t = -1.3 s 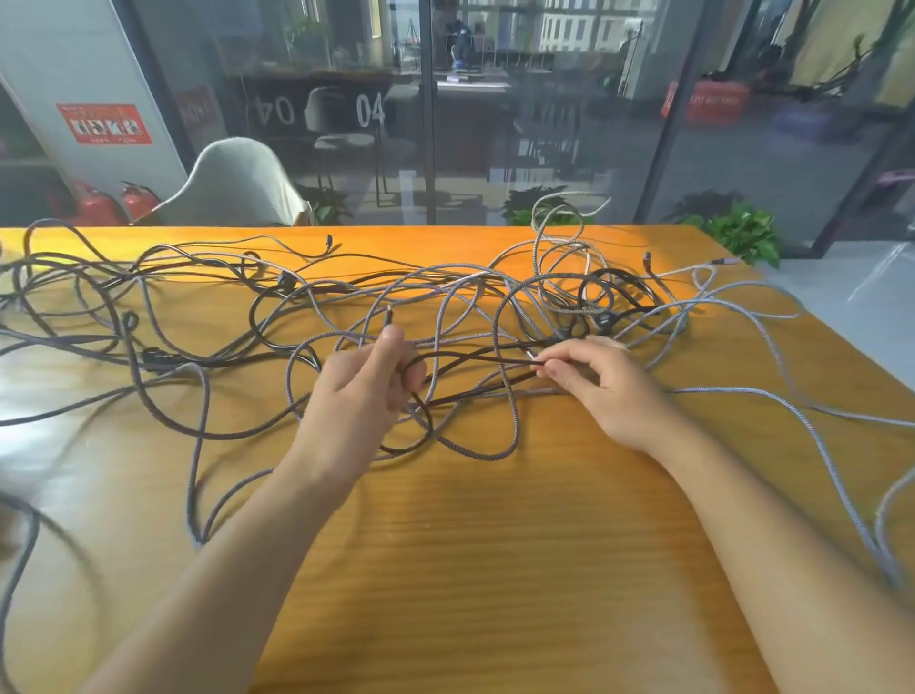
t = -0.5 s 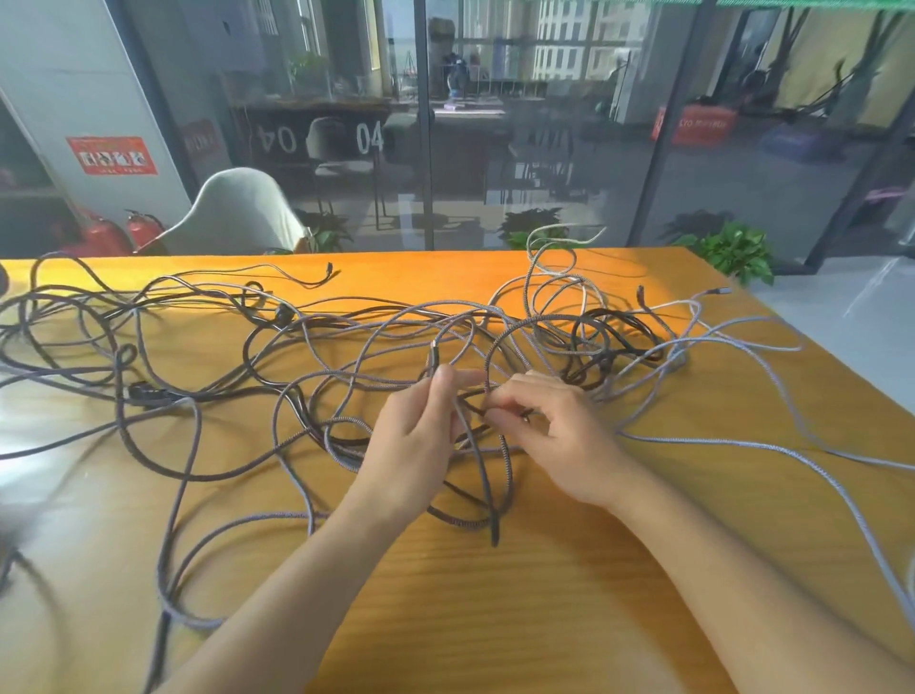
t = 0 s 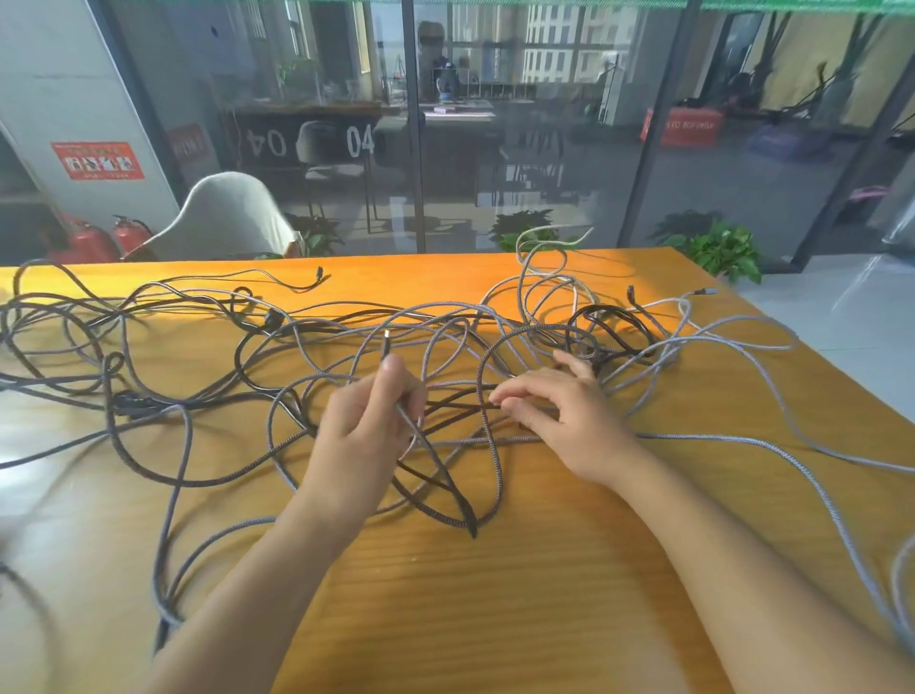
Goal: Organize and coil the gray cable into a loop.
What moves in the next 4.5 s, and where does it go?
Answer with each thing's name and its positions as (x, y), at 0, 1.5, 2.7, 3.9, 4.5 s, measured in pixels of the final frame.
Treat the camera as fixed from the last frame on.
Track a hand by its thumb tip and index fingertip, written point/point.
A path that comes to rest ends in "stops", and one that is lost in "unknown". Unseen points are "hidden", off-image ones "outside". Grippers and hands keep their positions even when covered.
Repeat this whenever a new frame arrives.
black USB cable: (429, 444) (454, 425) (444, 401) (438, 399) (324, 376)
left hand: (394, 352)/(410, 427) (453, 407)/(451, 438) (490, 391)/(494, 395) (470, 390)/(472, 400) (357, 335)/(369, 354)
right hand: (505, 397)/(496, 398) (460, 415)/(462, 403) (482, 395)/(481, 410) (489, 386)/(474, 383) (503, 385)/(490, 378)

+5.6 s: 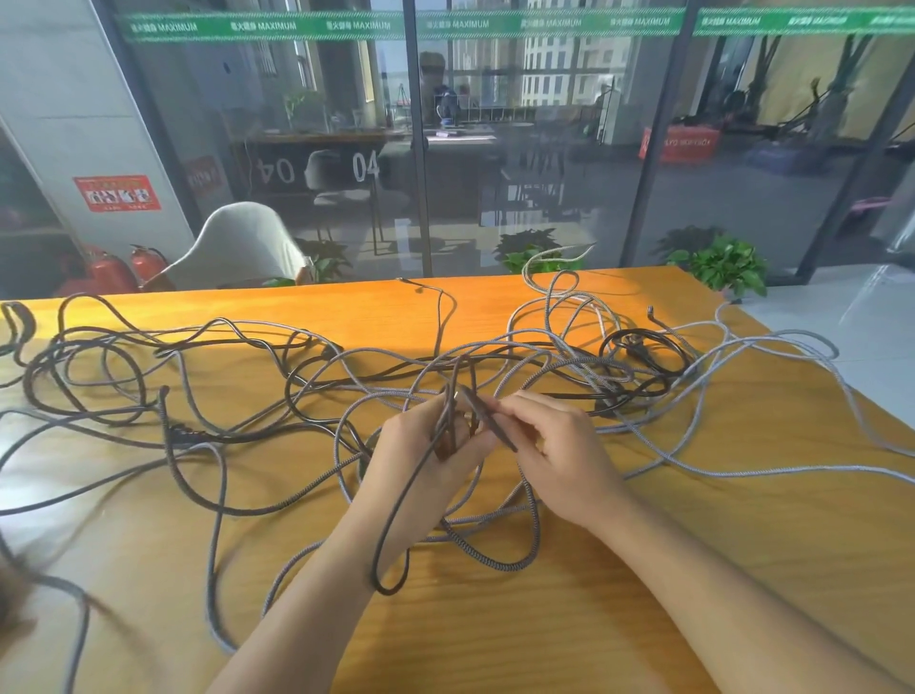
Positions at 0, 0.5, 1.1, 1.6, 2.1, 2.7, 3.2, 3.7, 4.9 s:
black USB cable: (450, 415) (340, 387) (447, 404) (405, 396) (414, 388) (324, 360) (337, 336) (325, 293) (369, 443)
gray braided cable: (493, 562) (493, 562) (493, 562) (493, 562) (493, 562) (493, 562) (493, 562) (420, 375) (398, 531)
left hand: (497, 425)/(495, 425) (382, 347)/(386, 388) (479, 396)/(473, 430) (443, 381)/(445, 400) (444, 384)/(454, 395) (359, 332)/(368, 355) (378, 308)/(381, 342) (371, 311)/(341, 302) (352, 395)/(386, 472)
right hand: (496, 411)/(487, 427) (508, 417)/(498, 410) (503, 406)/(496, 403) (511, 413)/(501, 405) (506, 404)/(492, 401) (517, 414)/(501, 384) (443, 377)/(420, 359) (452, 238)/(440, 244) (411, 430)/(398, 426)

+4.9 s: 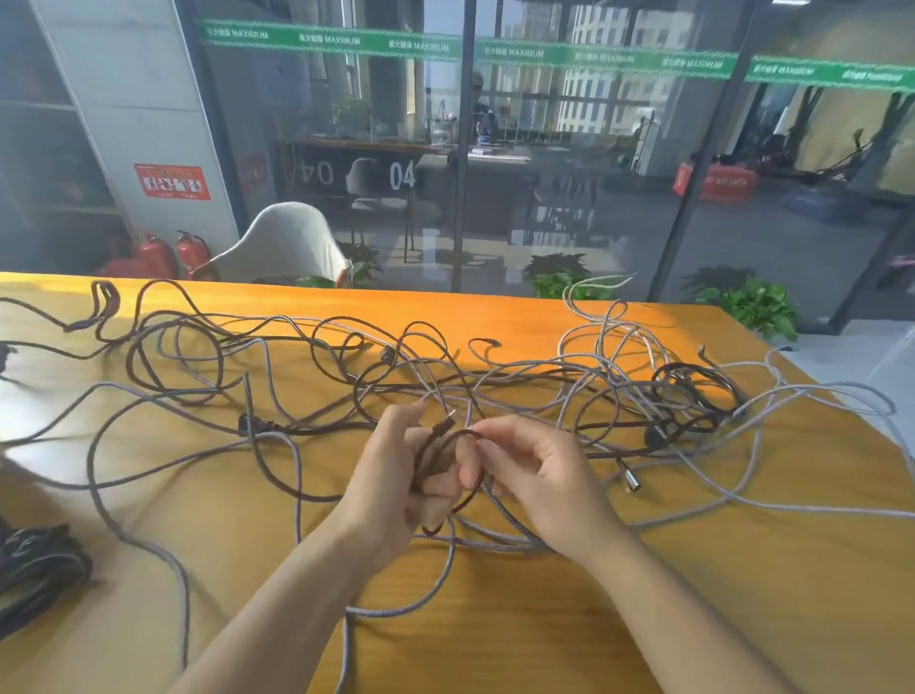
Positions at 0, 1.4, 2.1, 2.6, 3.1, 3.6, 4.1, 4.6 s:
black USB cable: (443, 451) (443, 473) (446, 471) (438, 462) (452, 463) (463, 456) (441, 453) (425, 450)
left hand: (433, 403)/(463, 481) (433, 389)/(457, 401) (426, 384)/(494, 418) (388, 364)/(458, 385) (421, 379)/(494, 422) (460, 403)/(518, 459) (425, 390)/(493, 403) (422, 381)/(431, 452)
right hand: (481, 443)/(468, 437) (462, 481)/(461, 460) (459, 480)/(448, 505) (468, 473)/(468, 504) (551, 401)/(524, 415) (477, 444)/(472, 458) (453, 457)/(446, 499) (457, 491)/(472, 510)

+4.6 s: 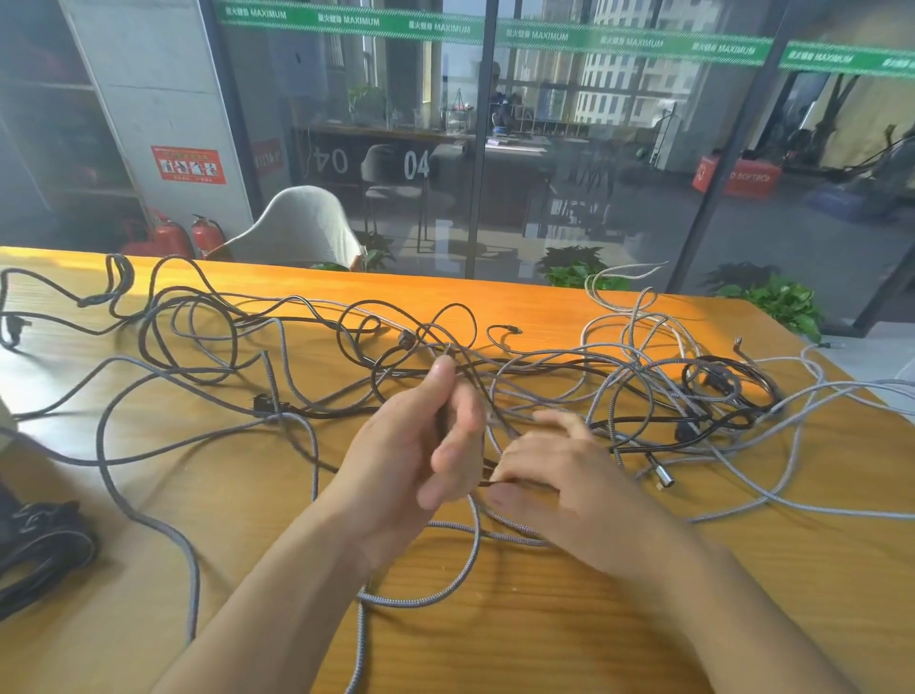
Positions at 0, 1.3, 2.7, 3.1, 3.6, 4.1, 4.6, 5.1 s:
black USB cable: (450, 436) (500, 451) (468, 450) (514, 469) (507, 464) (474, 443) (454, 432) (491, 450)
left hand: (450, 362)/(460, 437) (504, 404)/(529, 479) (487, 398)/(507, 470) (524, 436)/(539, 522) (514, 416)/(522, 503) (464, 382)/(512, 434) (453, 370)/(495, 425) (493, 404)/(471, 471)
right hand: (482, 481)/(496, 502) (520, 420)/(514, 441) (534, 460)/(558, 461) (542, 411)/(601, 440) (528, 429)/(533, 471) (495, 483)/(516, 516) (477, 506)/(480, 549) (570, 439)/(591, 436)

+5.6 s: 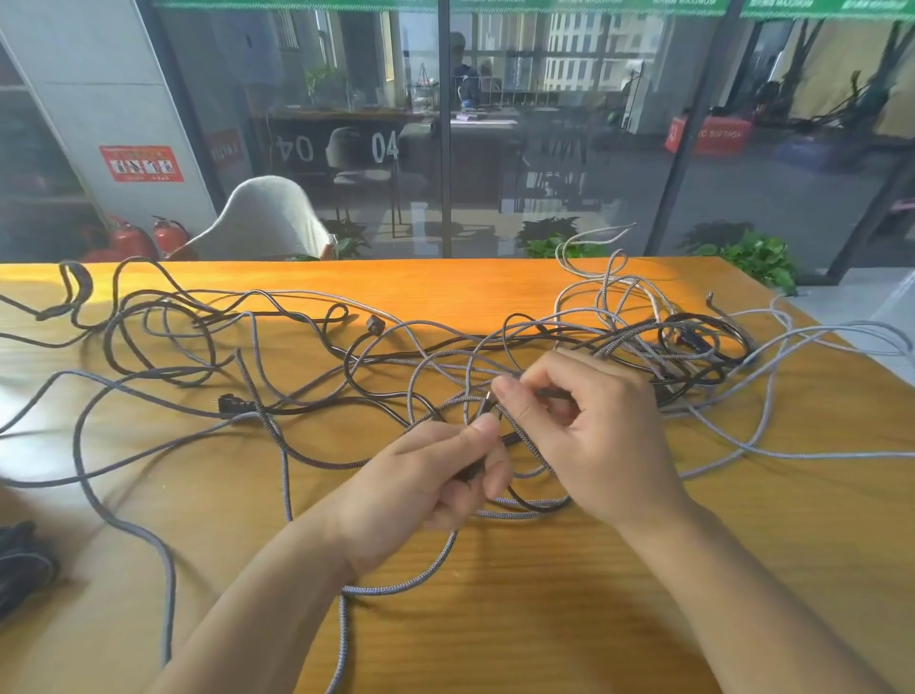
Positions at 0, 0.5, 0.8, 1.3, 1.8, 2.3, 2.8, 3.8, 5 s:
black USB cable: (483, 451) (463, 431) (445, 420) (408, 408) (440, 419) (480, 448) (462, 431) (422, 405) (455, 434)
left hand: (492, 416)/(491, 497) (461, 379)/(476, 456) (441, 369)/(471, 446) (399, 342)/(443, 397) (421, 365)/(409, 436) (499, 412)/(486, 500) (457, 369)/(468, 455) (418, 366)/(399, 424) (463, 384)/(449, 460)
right hand: (505, 372)/(532, 413) (492, 409)/(499, 430) (461, 441)/(471, 462) (442, 471)/(442, 510) (527, 416)/(533, 433) (503, 380)/(530, 416) (480, 404)/(467, 421) (464, 461)/(494, 483) (493, 416)/(459, 392)

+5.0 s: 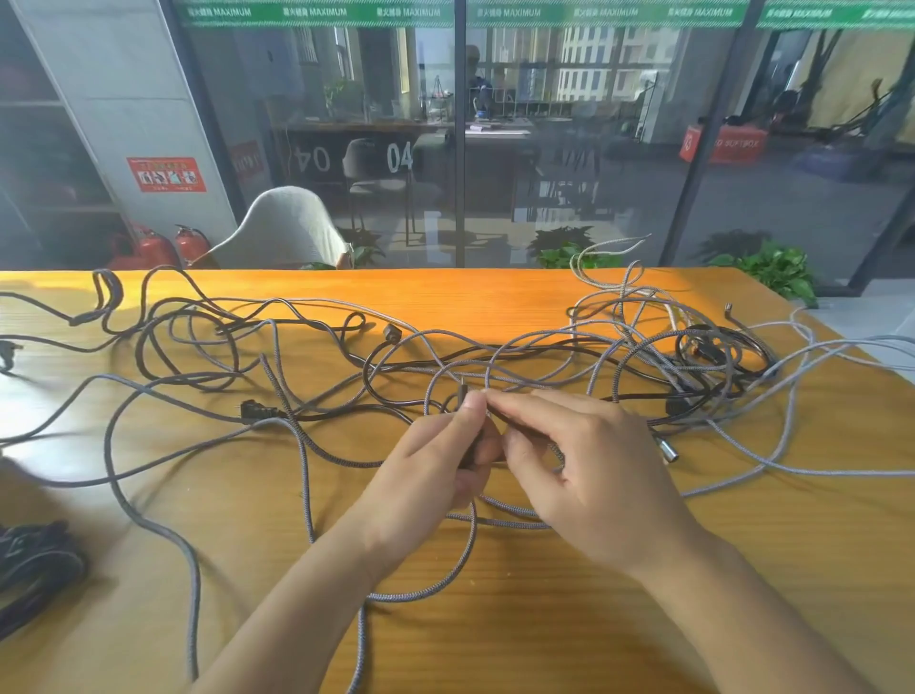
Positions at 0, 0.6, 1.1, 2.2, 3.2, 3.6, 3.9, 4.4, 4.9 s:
black USB cable: (475, 444) (417, 427) (456, 429) (467, 436) (445, 418) (452, 426) (465, 438) (484, 462) (499, 468)
left hand: (483, 395)/(468, 469) (414, 357)/(425, 418) (445, 387)/(427, 443) (477, 393)/(449, 462) (427, 374)/(416, 433) (431, 382)/(412, 441) (447, 390)/(427, 451) (480, 417)/(459, 485) (497, 435)/(474, 512)
right hand: (513, 427)/(479, 403) (445, 495)/(431, 525) (492, 463)/(501, 474) (495, 436)/(468, 389) (479, 456)/(511, 467) (517, 392)/(516, 413) (518, 421)/(525, 366) (564, 373)/(538, 366) (531, 382)/(507, 362)

